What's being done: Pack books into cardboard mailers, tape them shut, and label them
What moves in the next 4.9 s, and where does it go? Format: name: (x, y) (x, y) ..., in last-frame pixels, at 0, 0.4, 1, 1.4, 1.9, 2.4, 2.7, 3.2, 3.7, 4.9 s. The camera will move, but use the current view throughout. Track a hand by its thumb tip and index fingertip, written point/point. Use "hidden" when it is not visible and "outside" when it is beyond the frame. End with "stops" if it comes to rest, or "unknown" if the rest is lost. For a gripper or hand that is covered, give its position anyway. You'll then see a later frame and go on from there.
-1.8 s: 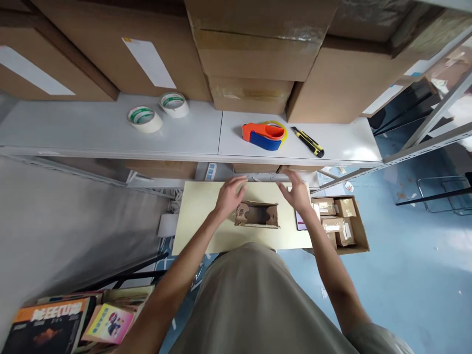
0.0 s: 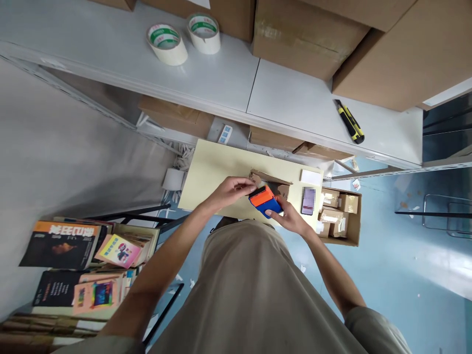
small cardboard mailer box: (271, 185) (271, 185) (271, 185) (271, 185) (271, 185) (266, 190) (265, 191) (269, 191) (270, 192) (238, 187)
orange and blue tape dispenser: (265, 201) (264, 200) (279, 195) (263, 184) (267, 185) (268, 187) (265, 188) (281, 193) (278, 193) (288, 198)
left hand: (259, 187)/(258, 189) (254, 189)/(252, 190) (236, 181)/(237, 185) (243, 179)/(242, 183) (249, 186)/(240, 175) (262, 193)/(263, 175) (258, 186)/(263, 178) (254, 189)/(262, 175) (254, 182)/(254, 181) (218, 179)/(218, 179)
right hand: (265, 211)/(270, 207) (263, 208)/(271, 207) (271, 197)/(289, 201) (252, 185)/(274, 190) (255, 186)/(275, 192) (254, 188)/(275, 191) (253, 188)/(273, 191) (270, 191)/(285, 195) (268, 191)/(279, 193) (279, 201)/(292, 203)

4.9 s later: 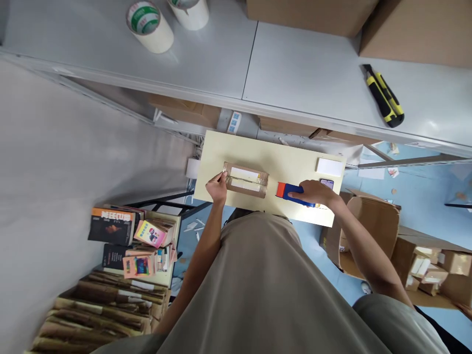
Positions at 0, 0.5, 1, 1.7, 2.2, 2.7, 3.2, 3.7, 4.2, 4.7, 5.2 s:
small cardboard mailer box: (246, 180) (244, 181) (244, 180) (245, 191) (245, 181) (243, 179) (242, 182) (242, 180) (270, 171) (270, 177) (270, 177)
orange and blue tape dispenser: (296, 194) (279, 186) (283, 182) (325, 64) (327, 74) stops
left hand: (224, 173)/(226, 172) (222, 174)/(224, 176) (223, 177)/(220, 176) (305, 125)/(316, 97) (226, 179)/(221, 173) (232, 177)/(227, 183) (229, 179)/(223, 182) (229, 180)/(223, 181) (245, 179)/(245, 180) (255, 177)/(257, 170) (314, 173)/(315, 169)
right hand: (286, 198)/(301, 199) (274, 189)/(284, 186) (278, 184)/(286, 183) (314, 83)/(320, 64) (269, 175)/(269, 170) (260, 179)/(264, 183) (255, 179)/(267, 181) (251, 176)/(265, 179) (287, 188)/(286, 190) (322, 189)/(319, 187) (337, 169)/(334, 172)

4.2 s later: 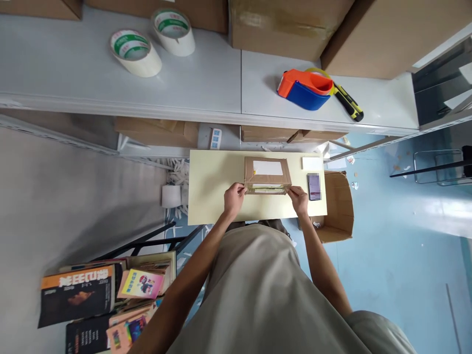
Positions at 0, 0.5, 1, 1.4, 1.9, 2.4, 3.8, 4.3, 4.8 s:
white adhesive label: (312, 163) (312, 163) (312, 163) (312, 163) (312, 160) (311, 160) (345, 166) (346, 165) (303, 175)
left hand: (245, 188)/(245, 189) (255, 184)/(255, 177) (301, 170)/(301, 167) (300, 170)/(300, 165) (300, 167)/(300, 164) (302, 167)/(301, 164) (318, 170)/(320, 161) (333, 178)/(326, 182) (300, 190)/(294, 194)
right hand: (287, 187)/(285, 189) (313, 181)/(309, 181) (318, 163)/(316, 166) (318, 165)/(314, 167) (320, 161)/(317, 166) (320, 164)/(316, 166) (350, 165)/(344, 171) (355, 165)/(349, 174) (313, 172)/(311, 176)

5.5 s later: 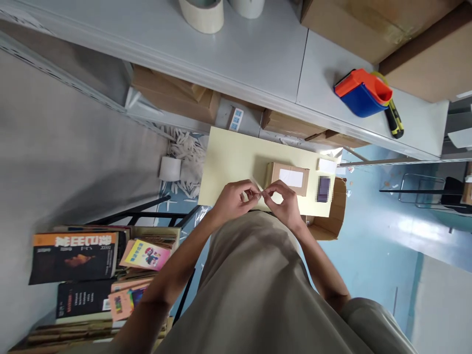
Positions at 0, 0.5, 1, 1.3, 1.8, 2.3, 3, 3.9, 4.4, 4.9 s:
white adhesive label: (260, 188) (255, 174) (271, 181) (295, 183) (309, 185) (312, 184) (294, 181) (287, 176) stops
right hand: (265, 192)/(264, 197) (271, 182)/(270, 188) (286, 186)/(284, 192) (307, 184)/(301, 191) (341, 179)/(330, 188) (329, 184)/(326, 187) (309, 183)/(306, 187) (301, 179)/(297, 181) (296, 178)/(296, 180) (287, 179)/(286, 179)

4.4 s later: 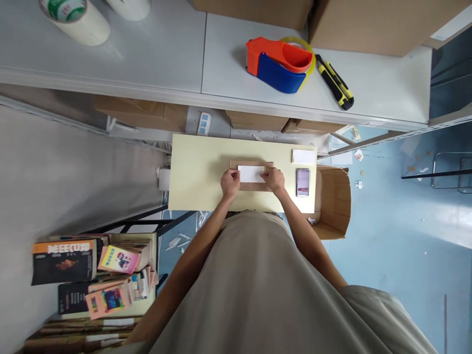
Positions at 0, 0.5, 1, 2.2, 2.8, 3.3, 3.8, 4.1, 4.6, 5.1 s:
small cardboard mailer box: (251, 175) (251, 175) (251, 175) (250, 175) (251, 175) (252, 181) (254, 190) (254, 191) (279, 201) (315, 238)
left hand: (238, 171)/(239, 173) (238, 172)/(239, 173) (237, 173)/(239, 174) (237, 182)/(236, 173) (226, 191)/(227, 192) (231, 184)/(230, 180) (232, 190)/(232, 190) (232, 192)/(232, 192) (256, 202)/(254, 202) (291, 237)/(288, 234)
right hand: (263, 175)/(263, 176) (251, 177)/(252, 178) (243, 178)/(244, 180) (256, 180)/(259, 186) (273, 195)/(272, 191) (274, 186)/(273, 189) (276, 190)/(277, 196) (275, 193)/(276, 197) (303, 202)/(302, 207) (342, 244)/(338, 246)

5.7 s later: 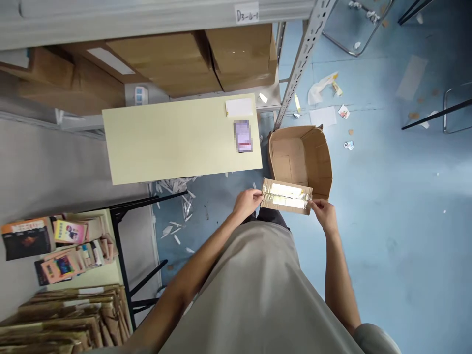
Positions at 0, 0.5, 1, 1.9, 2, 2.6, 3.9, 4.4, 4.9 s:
small cardboard mailer box: (286, 197) (301, 168) (292, 149) (285, 149) (285, 149) hidden hidden hidden hidden
peach book with colorful cover picture: (60, 266) (60, 266) (60, 266) (60, 266) (60, 266) (60, 266) (61, 273) (71, 273) (6, 282)
left hand: (263, 197)/(265, 196) (290, 160)/(293, 155) (285, 140)/(289, 132) (252, 164)/(256, 165) (237, 165)/(241, 165) (73, 249)/(79, 240) (57, 287)/(64, 284) (65, 284)/(71, 283) outside
right hand: (309, 199)/(310, 205) (307, 182)/(307, 189) (291, 167)/(290, 173) (277, 156)/(276, 160) (261, 155)/(260, 157) (66, 231)/(90, 221) (36, 270)/(47, 266) (51, 274)/(58, 272) outside/(14, 271)

